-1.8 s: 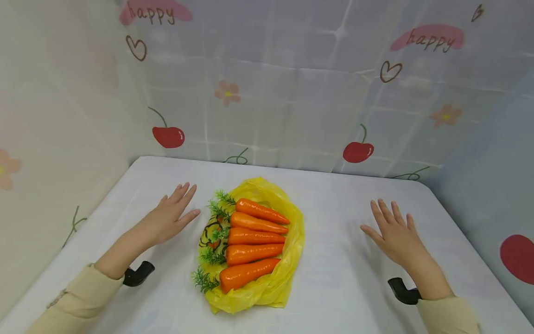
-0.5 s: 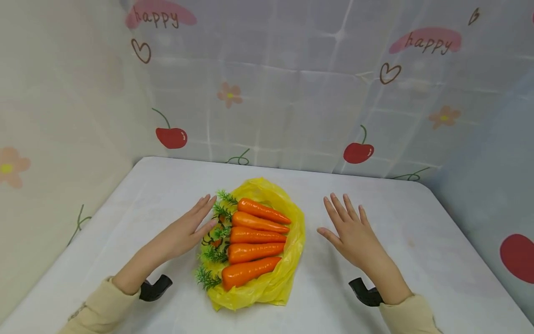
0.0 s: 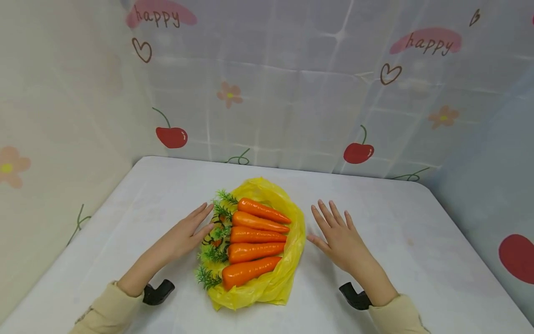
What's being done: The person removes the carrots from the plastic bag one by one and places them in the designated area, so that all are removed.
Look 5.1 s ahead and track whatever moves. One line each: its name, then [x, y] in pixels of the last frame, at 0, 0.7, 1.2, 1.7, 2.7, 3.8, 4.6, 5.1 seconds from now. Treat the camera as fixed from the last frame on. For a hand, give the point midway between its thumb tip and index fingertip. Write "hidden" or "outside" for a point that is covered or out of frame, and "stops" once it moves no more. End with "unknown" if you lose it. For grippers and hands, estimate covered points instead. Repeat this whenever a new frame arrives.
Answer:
left hand: [216, 217] [214, 224] [212, 223] [213, 229] stops

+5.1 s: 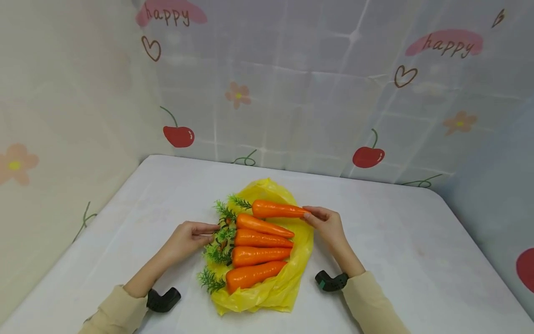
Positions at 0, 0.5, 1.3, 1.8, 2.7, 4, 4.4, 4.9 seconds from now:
orange carrot with green leaves: [276, 211] [288, 206] [334, 210] [345, 215] [342, 225] [343, 222] [348, 222] [352, 221]
right hand: [305, 211] [318, 206] [362, 212] [374, 219] [371, 227] [375, 224] [380, 224] [382, 221]

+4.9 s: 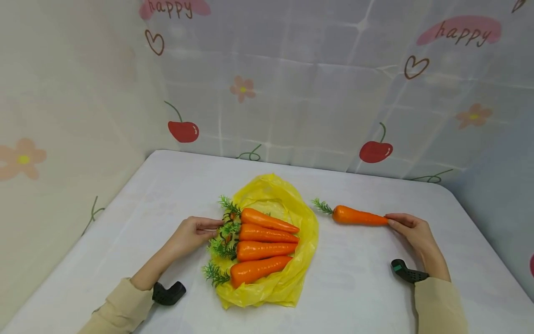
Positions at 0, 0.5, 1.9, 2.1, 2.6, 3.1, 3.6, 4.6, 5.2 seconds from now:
right hand: [389, 217] [392, 217] [461, 191] [429, 182] [332, 193] [299, 214] [292, 223] [291, 225] [302, 216]

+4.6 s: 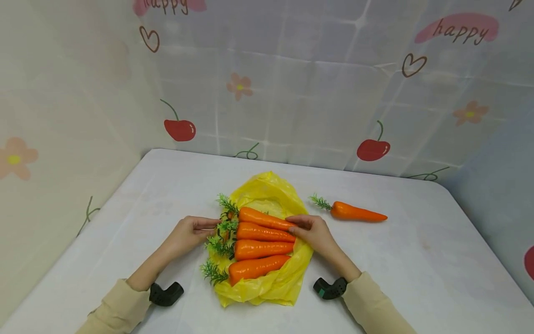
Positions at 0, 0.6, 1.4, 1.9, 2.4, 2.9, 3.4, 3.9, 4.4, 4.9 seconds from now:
orange carrot with green leaves: [265, 220] [272, 216] [297, 210] [321, 212] [345, 216] [360, 216] [364, 224] stops
right hand: [289, 224] [300, 215] [327, 210] [350, 213] [374, 221] [393, 222] [393, 228] [391, 229] stops

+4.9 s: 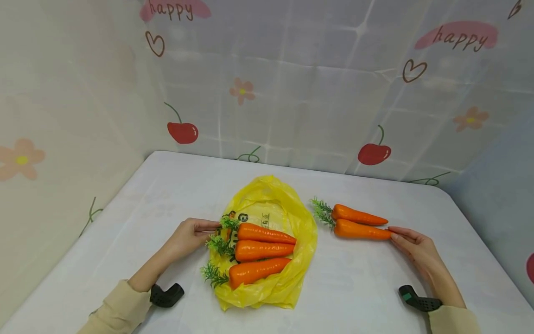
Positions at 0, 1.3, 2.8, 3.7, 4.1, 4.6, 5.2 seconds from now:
right hand: [390, 231] [399, 228] [421, 208] [365, 187] [343, 188] [319, 195] [297, 211]

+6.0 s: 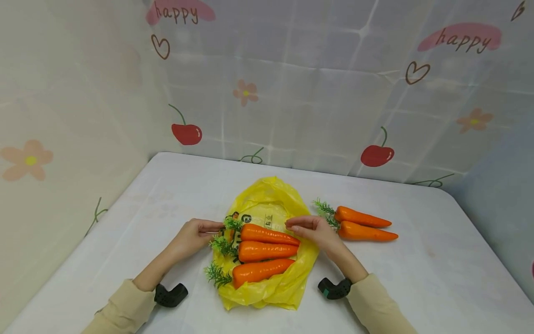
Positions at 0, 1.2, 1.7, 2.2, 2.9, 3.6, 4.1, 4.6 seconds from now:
orange carrot with green leaves: [269, 236] [267, 234] [267, 233] [267, 233] [271, 233] [277, 226] [288, 216] [297, 212]
right hand: [291, 226] [287, 237] [286, 235] [287, 234] [292, 229] [300, 221] [312, 214] [322, 211]

